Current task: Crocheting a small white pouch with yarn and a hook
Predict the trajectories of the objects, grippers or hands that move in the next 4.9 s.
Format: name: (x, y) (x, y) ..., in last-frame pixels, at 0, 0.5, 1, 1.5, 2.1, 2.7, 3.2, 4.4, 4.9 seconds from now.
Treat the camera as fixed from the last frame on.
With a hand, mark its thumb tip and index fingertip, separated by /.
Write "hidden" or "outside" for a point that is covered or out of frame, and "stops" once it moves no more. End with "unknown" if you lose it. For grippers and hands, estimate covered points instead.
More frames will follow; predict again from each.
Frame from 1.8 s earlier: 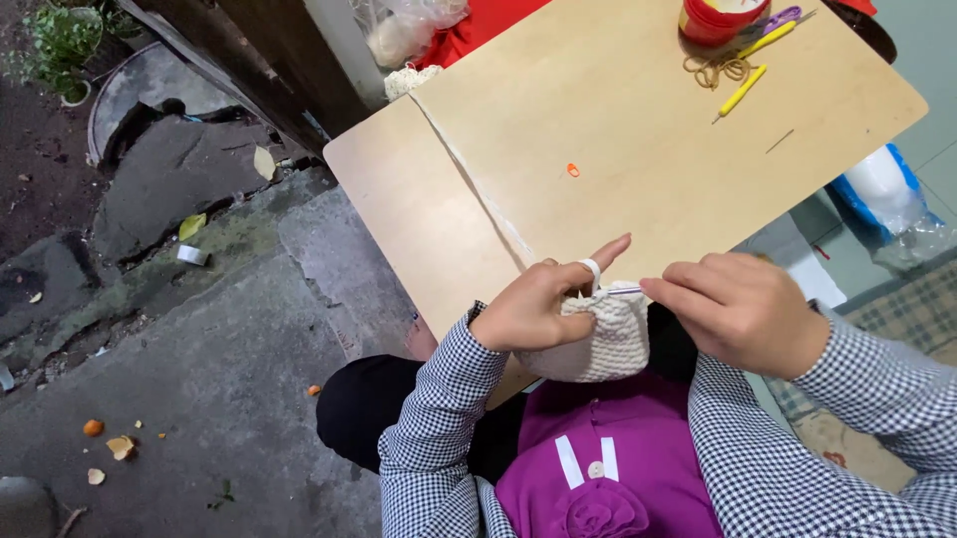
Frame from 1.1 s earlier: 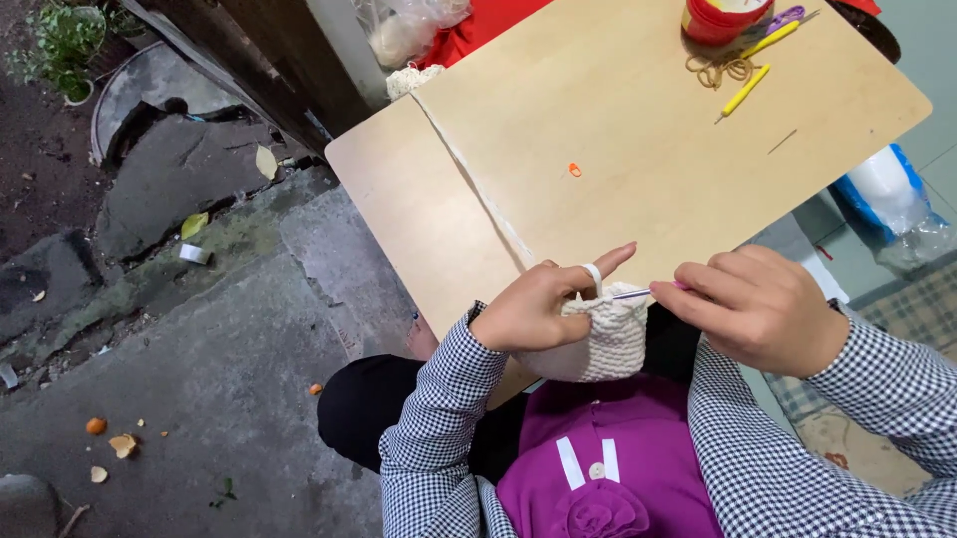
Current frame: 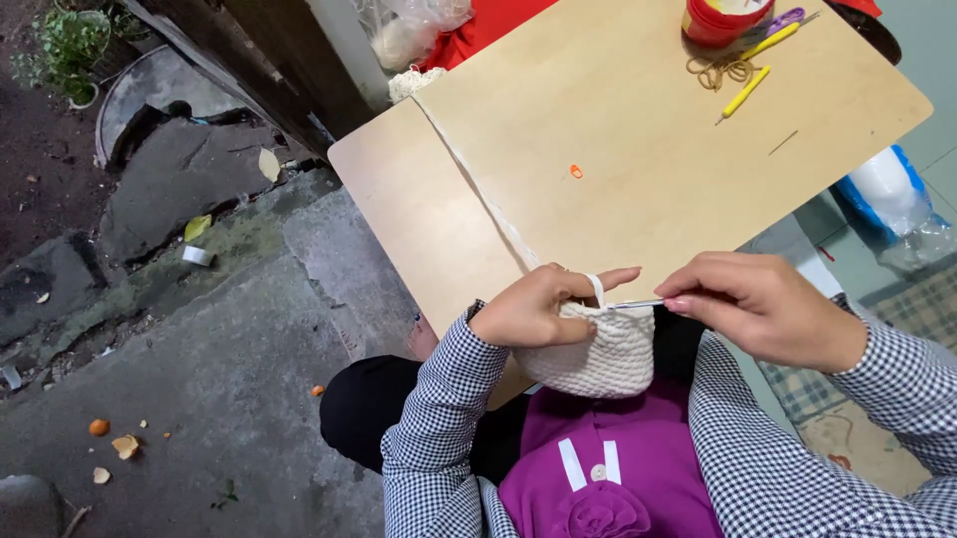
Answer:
white crocheted pouch: (604, 354) (607, 316) (582, 259) (577, 244) (585, 262) (610, 274) (605, 319) (590, 276) (582, 257)
pink-handled crochet hook: (655, 302) (622, 287) (645, 278) (620, 275) (645, 285) (634, 284) (639, 281) (619, 291) (647, 284)
white yarn strand: (481, 193) (471, 184) stops
left hand: (584, 331)/(573, 317) (597, 303)/(609, 279) (591, 293)/(609, 249) (611, 282)/(602, 265) (591, 287)/(589, 272) (604, 297)/(616, 280) (589, 309)/(577, 293) (594, 300)/(602, 292) (589, 291)/(610, 260)
right hand: (675, 308)/(658, 296) (655, 296)/(620, 281) (683, 285)/(622, 274) (622, 279)/(626, 263) (681, 289)/(656, 286) (645, 293)/(618, 285) (674, 284)/(652, 276) (678, 289)/(624, 284) (685, 286)/(618, 277)

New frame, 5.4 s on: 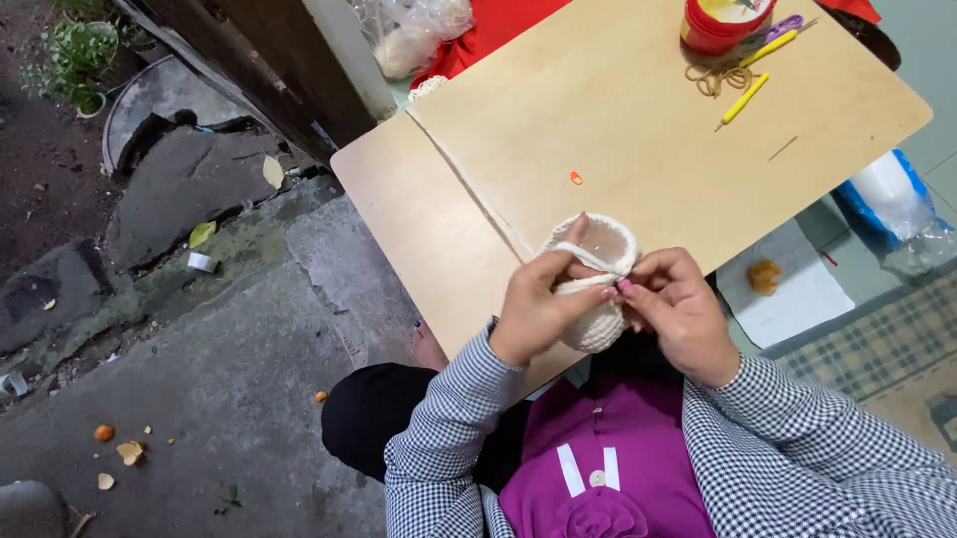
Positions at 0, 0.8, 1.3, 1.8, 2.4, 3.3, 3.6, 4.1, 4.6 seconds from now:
white crocheted pouch: (594, 281) (582, 247) (610, 327) (600, 339) (604, 333) (562, 248) (584, 267) (582, 268) (613, 296)
pink-handled crochet hook: (624, 284) (635, 288) (640, 283) (653, 291) (633, 292) (621, 277) (618, 274) (642, 295) (640, 293)
left hand: (604, 291)/(594, 280) (625, 292)/(623, 280) (605, 312)/(599, 290) (580, 324)/(580, 310) (610, 319)/(615, 301) (597, 280)/(608, 246) (605, 281)/(589, 260) (598, 295)/(594, 287) (615, 305)/(627, 289)
right hand: (631, 289)/(640, 272) (643, 290)/(617, 267) (665, 287)/(645, 283) (678, 301)/(658, 292) (653, 302)/(618, 287) (652, 291)/(614, 279) (622, 277)/(625, 261) (686, 298)/(657, 296) (651, 302)/(624, 294)

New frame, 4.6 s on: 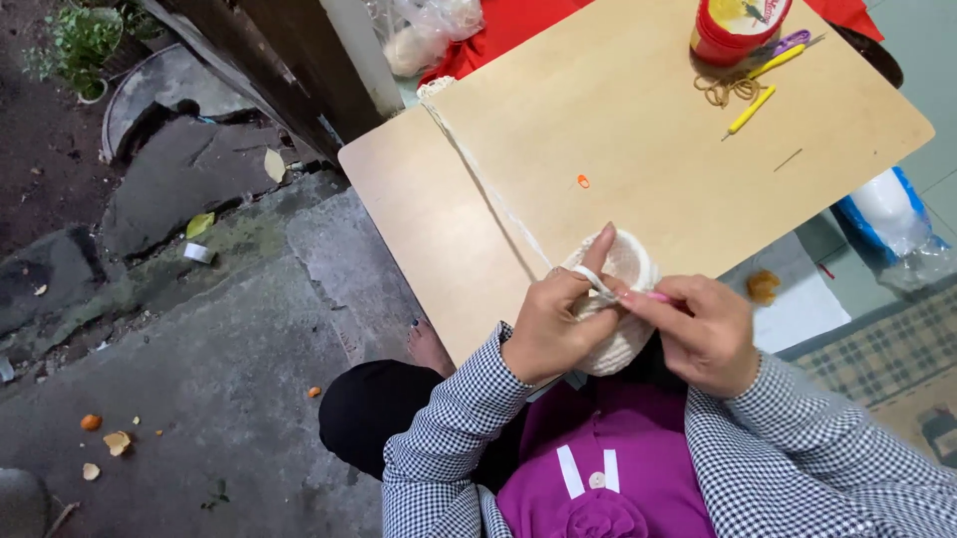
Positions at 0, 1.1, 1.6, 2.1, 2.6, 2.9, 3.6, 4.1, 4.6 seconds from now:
white crocheted pouch: (616, 299) (608, 339) (607, 303) (555, 250) (584, 283) (584, 284) (605, 306) (602, 317) (606, 327)
pink-handled crochet hook: (643, 296) (622, 306) (661, 297) (646, 290) (621, 280) (647, 289) (636, 290) (658, 298) (640, 304)
left hand: (618, 308)/(631, 291) (607, 330)/(630, 308) (607, 309)/(622, 267) (593, 290)/(598, 281) (602, 299)/(587, 285) (596, 297)/(589, 286) (604, 312)/(611, 242) (587, 333)/(581, 321) (616, 331)/(609, 322)
right hand: (653, 305)/(627, 297) (648, 313)/(610, 298) (679, 304)/(629, 294) (654, 301)/(613, 286) (627, 289)/(622, 276) (676, 298)/(646, 294) (663, 293)/(643, 286) (677, 298)/(663, 299) (647, 312)/(616, 291)

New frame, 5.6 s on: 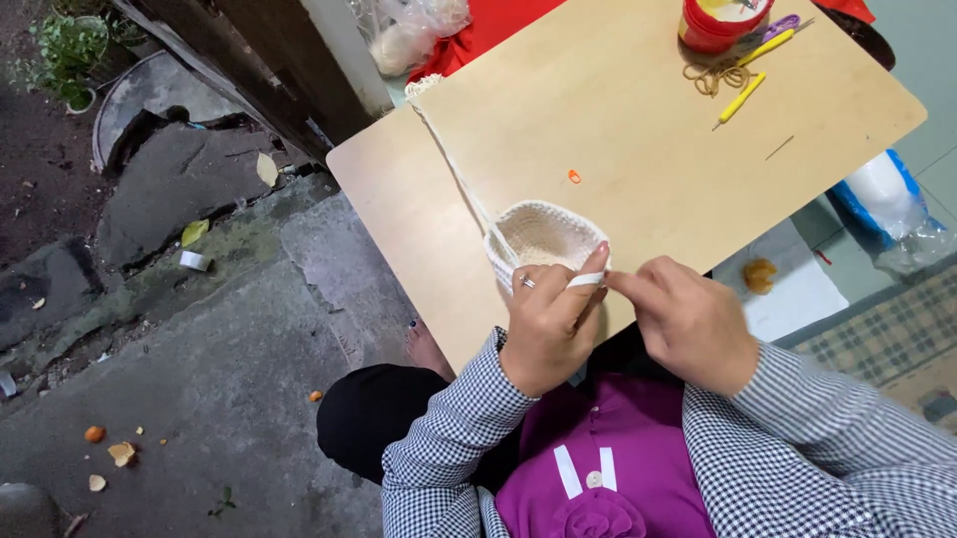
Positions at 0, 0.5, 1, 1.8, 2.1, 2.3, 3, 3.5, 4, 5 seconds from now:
white crocheted pouch: (547, 248) (571, 277) (576, 258) (572, 267) (589, 322) (592, 329) (587, 329) (565, 279) (538, 261) (568, 271)
pink-handled crochet hook: (610, 276) (635, 280) (630, 294) (628, 285) (640, 289) (647, 296) (625, 296) (642, 296) (616, 283) (629, 292)
white yarn strand: (456, 176) (465, 181) (463, 179) (465, 183) (470, 188) (470, 189) (473, 188) (462, 183) (462, 180) (473, 177)
left hand: (599, 286)/(608, 254) (599, 300)/(589, 287) (620, 301)/(621, 254) (601, 289)/(597, 277) (593, 319)/(574, 309) (593, 330)/(580, 316) (607, 324)/(620, 291) (591, 309)/(601, 263) (610, 294)/(608, 258) (628, 307)/(609, 245)
right hand: (636, 289)/(605, 276) (652, 292)/(626, 282) (639, 297)/(613, 271) (627, 293)/(652, 238) (672, 294)/(651, 286) (676, 306)/(661, 292) (646, 304)/(614, 290) (658, 297)/(612, 294) (628, 289)/(606, 286) (634, 293)/(620, 269)

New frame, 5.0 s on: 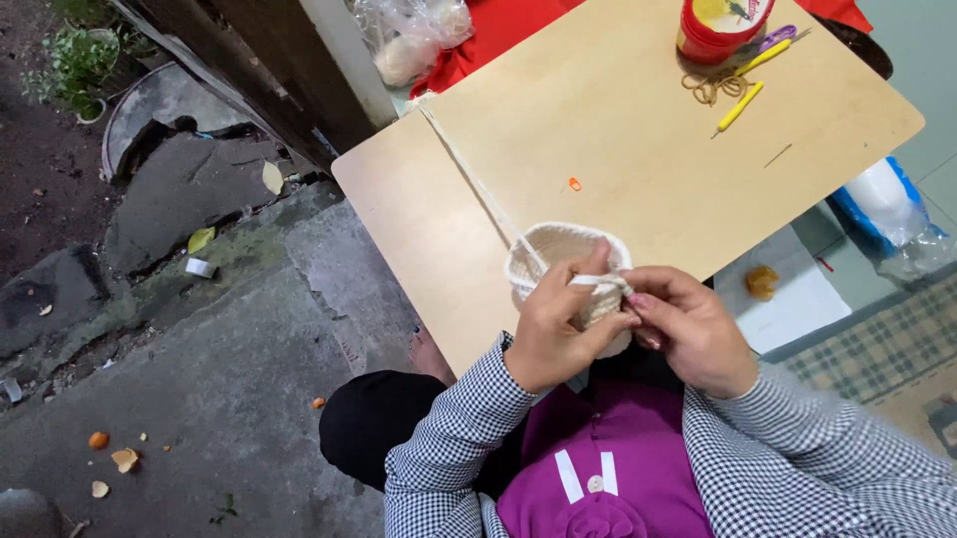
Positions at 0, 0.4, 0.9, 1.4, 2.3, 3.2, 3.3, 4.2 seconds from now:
white crocheted pouch: (570, 276) (602, 322) (603, 323) (596, 315) (544, 264) (570, 258) (578, 262) (591, 297)
pink-handled crochet hook: (631, 297) (645, 293) (653, 312) (628, 296) (640, 292) (651, 303) (639, 305) (649, 293)
left hand: (630, 312)/(610, 250) (602, 321)/(590, 317) (578, 335)/(632, 292) (602, 315)/(613, 294) (587, 289)/(596, 257) (592, 306)/(589, 299) (601, 306)/(605, 303) (600, 325)/(577, 322)
right hand: (636, 298)/(622, 274) (676, 301)/(652, 292) (701, 305)/(665, 302) (660, 306)/(624, 295) (659, 290)/(608, 280) (657, 305)/(636, 277) (647, 304)/(616, 277) (674, 300)/(659, 289)

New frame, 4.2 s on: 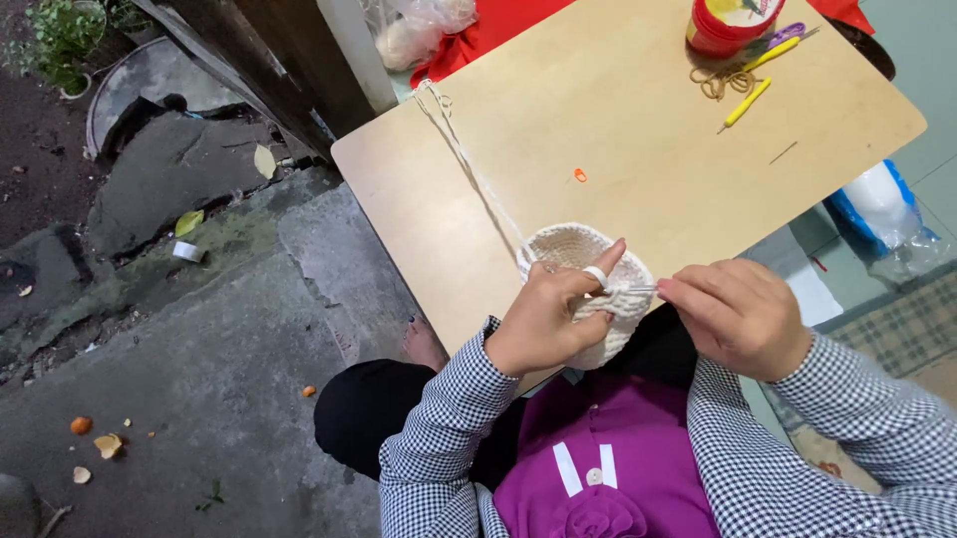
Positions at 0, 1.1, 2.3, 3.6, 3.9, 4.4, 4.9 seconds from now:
white crocheted pouch: (594, 291) (590, 293) (592, 308) (605, 338) (603, 349) (600, 354) (620, 323)
left hand: (601, 320)/(579, 315) (585, 332)/(586, 327) (583, 329)/(637, 303) (592, 335)/(626, 320) (599, 337)/(625, 328) (598, 338)/(630, 329) (624, 309)/(601, 312)

